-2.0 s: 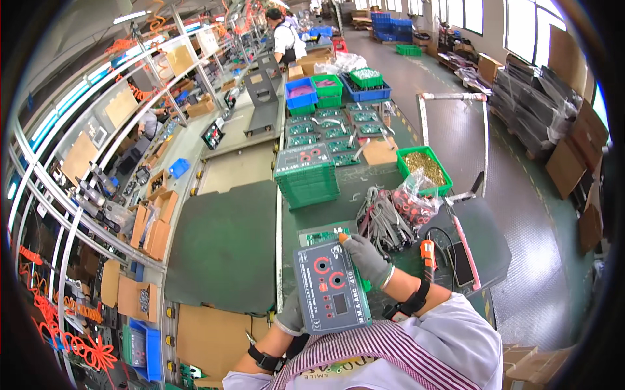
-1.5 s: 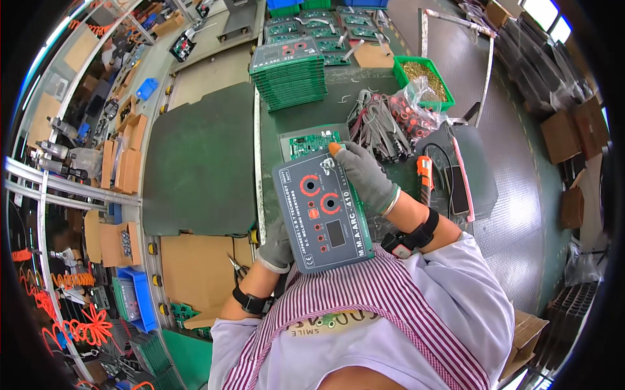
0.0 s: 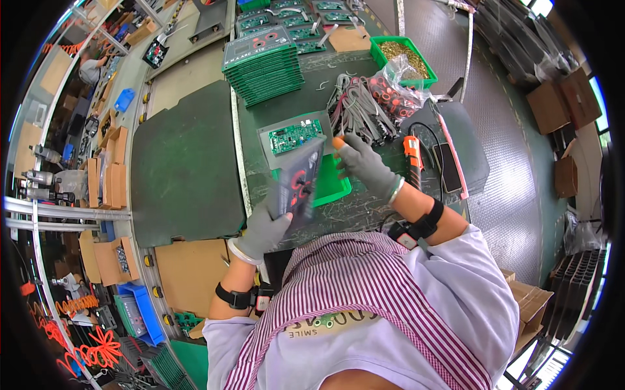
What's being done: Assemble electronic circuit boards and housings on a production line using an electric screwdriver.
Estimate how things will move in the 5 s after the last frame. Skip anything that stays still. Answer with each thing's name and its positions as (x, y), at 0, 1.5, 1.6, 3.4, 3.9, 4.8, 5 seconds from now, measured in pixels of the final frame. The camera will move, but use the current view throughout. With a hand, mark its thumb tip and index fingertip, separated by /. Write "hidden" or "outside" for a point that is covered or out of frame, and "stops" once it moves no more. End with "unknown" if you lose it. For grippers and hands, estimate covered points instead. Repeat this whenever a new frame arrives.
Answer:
grey control panel with green circuit board: (298, 185) hidden hidden (312, 177) stops
orange and black electric screwdriver: (413, 159) (409, 170) (409, 170) (501, 144) (386, 67) (375, 62) (376, 68)
handful of small brass screws: hidden hidden hidden (311, 165) (307, 147) (303, 135) (306, 134)
left hand: (291, 219)/(290, 191) (384, 61)/(383, 60) (383, 62)/(383, 61) (305, 160)/(315, 157) (304, 145)/(311, 144) (299, 132)/(304, 138) (301, 130)/(308, 138)
right hand: (337, 144)/(336, 146) (399, 193)/(412, 172) (398, 194)/(411, 173) (437, 132)/(444, 92) (349, 85)/(345, 74) (341, 79)/(333, 70) (338, 84)/(332, 80)

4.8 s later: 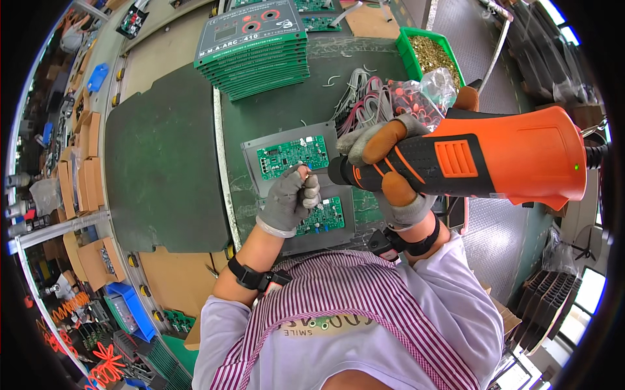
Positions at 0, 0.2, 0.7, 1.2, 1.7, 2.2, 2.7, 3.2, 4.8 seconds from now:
orange and black electric screwdriver: (451, 161) (446, 166) (396, 102) (376, 97) (365, 97) (422, 130) (436, 142) (425, 154) (368, 135)
handful of small brass screws: (305, 174) (309, 172) hidden hidden hidden (296, 155) (297, 161) (300, 164) hidden
left hand: (299, 169)/(305, 176) (303, 167)/(310, 176) (287, 136)/(294, 136) (291, 137)/(300, 140) (292, 138)/(297, 144) (294, 154)/(300, 151) (289, 158)/(295, 156) (295, 159)/(299, 166) (268, 137)/(276, 137)
right hand: (392, 187)/(377, 139) (382, 187)/(369, 151) (347, 112)/(350, 104) (330, 113)/(336, 104) (320, 122)/(328, 105) (346, 144)/(355, 124) (352, 162)/(364, 133) (340, 175)/(350, 146) (321, 161)/(324, 149)

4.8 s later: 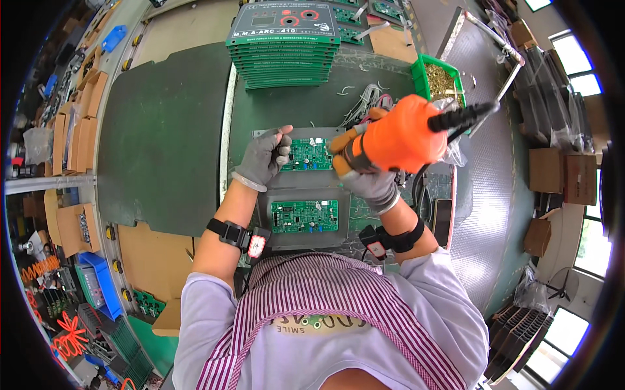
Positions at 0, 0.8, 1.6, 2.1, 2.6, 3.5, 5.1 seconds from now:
orange and black electric screwdriver: (383, 143) (416, 131) (350, 109) (298, 99) (295, 89) (315, 121) (344, 159)
handful of small brass screws: hidden (292, 154) (268, 154) hidden hidden (263, 154) (265, 167)
left hand: (279, 130)/(286, 132) (287, 151)/(294, 146) (263, 153)/(272, 159) (256, 154)/(261, 157) (262, 154)/(267, 154) (257, 153)/(261, 157) (258, 165)/(263, 166)
right hand: (335, 159)/(340, 149) (338, 142)/(353, 118) (283, 130)/(285, 117) (258, 125)/(261, 112) (259, 118)/(263, 99) (257, 145)/(258, 127) (271, 174)/(275, 166)

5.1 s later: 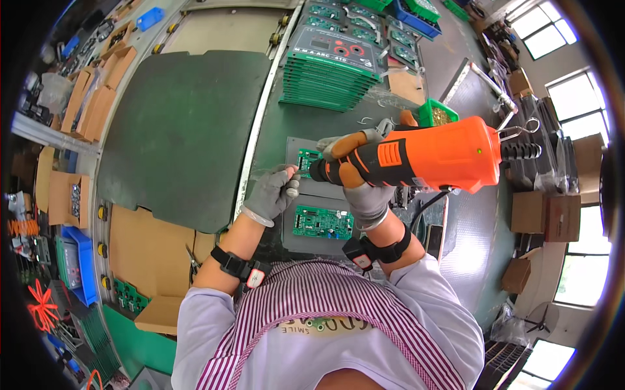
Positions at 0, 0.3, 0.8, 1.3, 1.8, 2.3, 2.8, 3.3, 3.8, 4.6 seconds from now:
orange and black electric screwdriver: (395, 161) (429, 203) (440, 232) (416, 216) (404, 208) (430, 232) (442, 241) (418, 239) (429, 257) (449, 276)
handful of small brass screws: (295, 172) (313, 182) (334, 203) (335, 206) (336, 210) (338, 214) (341, 215) hidden hidden (340, 231)
left hand: (288, 169)/(293, 170) (308, 180)/(312, 182) (332, 199)/(333, 206) (331, 205)/(335, 211) (336, 210)/(336, 213) (337, 208)/(335, 217) (339, 210)/(340, 219) (318, 201)/(320, 203) (328, 217)/(331, 217) (337, 229)/(340, 233)
right hand: (334, 166)/(340, 159) (368, 196)/(376, 186) (389, 226)/(400, 218) (382, 213)/(391, 207) (374, 209)/(380, 202) (383, 227)/(393, 217) (396, 235)/(405, 226) (377, 237)/(388, 228) (388, 250)/(400, 239) (410, 278)/(416, 253)

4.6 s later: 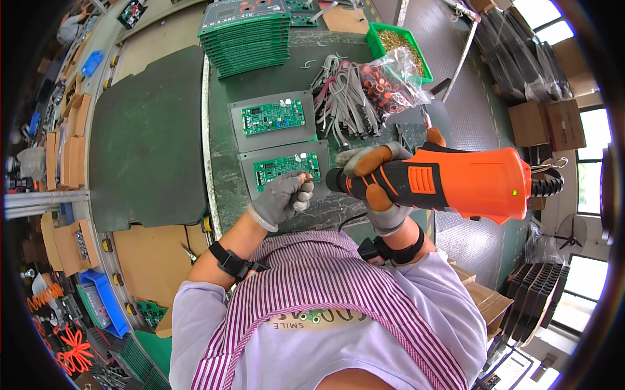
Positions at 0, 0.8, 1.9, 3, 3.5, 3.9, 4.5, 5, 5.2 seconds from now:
orange and black electric screwdriver: (424, 182) (382, 170) (375, 158) (302, 130) (304, 124) (282, 124) (255, 132) (294, 134) (304, 137)
handful of small brass screws: (307, 177) hidden (280, 172) (254, 171) hidden hidden hidden (249, 181) (250, 180)
left hand: (303, 176)/(308, 179) (276, 164)/(278, 165) (274, 168)/(281, 174) (248, 170)/(257, 175) (246, 175)/(254, 174) (243, 184)/(248, 180) stops
right hand: (368, 196)/(369, 165) (339, 173)/(346, 163) (303, 172)/(308, 155) (252, 157)/(254, 145) (257, 153)/(258, 141) (247, 149)/(249, 139) (241, 157)/(234, 142) (240, 173)/(245, 152) (249, 169)/(252, 163)

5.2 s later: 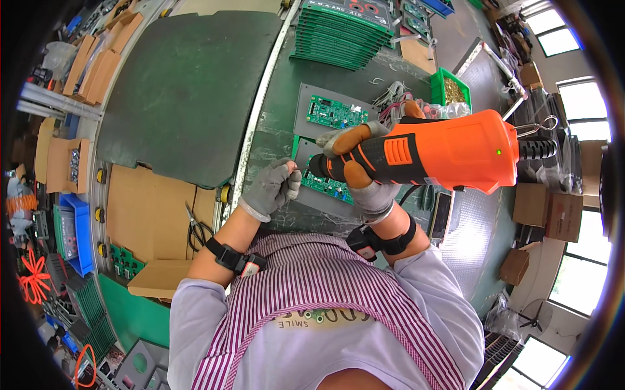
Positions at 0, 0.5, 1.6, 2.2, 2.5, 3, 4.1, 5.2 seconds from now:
grey control panel with green circuit board: (333, 178) (333, 178) (333, 178) (333, 178) (330, 179) (329, 174) (338, 166) (338, 166)
orange and black electric screwdriver: (403, 157) (408, 159) (424, 163) (425, 156) (369, 157) (346, 171) (402, 101) (406, 88)
left hand: (289, 165)/(292, 168) (290, 166)/(293, 170) (353, 201)/(351, 161) (312, 151)/(306, 148) (295, 168)/(279, 178) (292, 169)/(283, 182) (320, 174)/(317, 173) (318, 195)/(325, 208)
right hand: (337, 162)/(343, 159) (342, 174)/(344, 149) (358, 175)/(365, 162) (372, 169)/(375, 151) (323, 166)/(327, 161) (304, 177)/(308, 166) (391, 115)/(407, 88) (379, 118)/(423, 75)

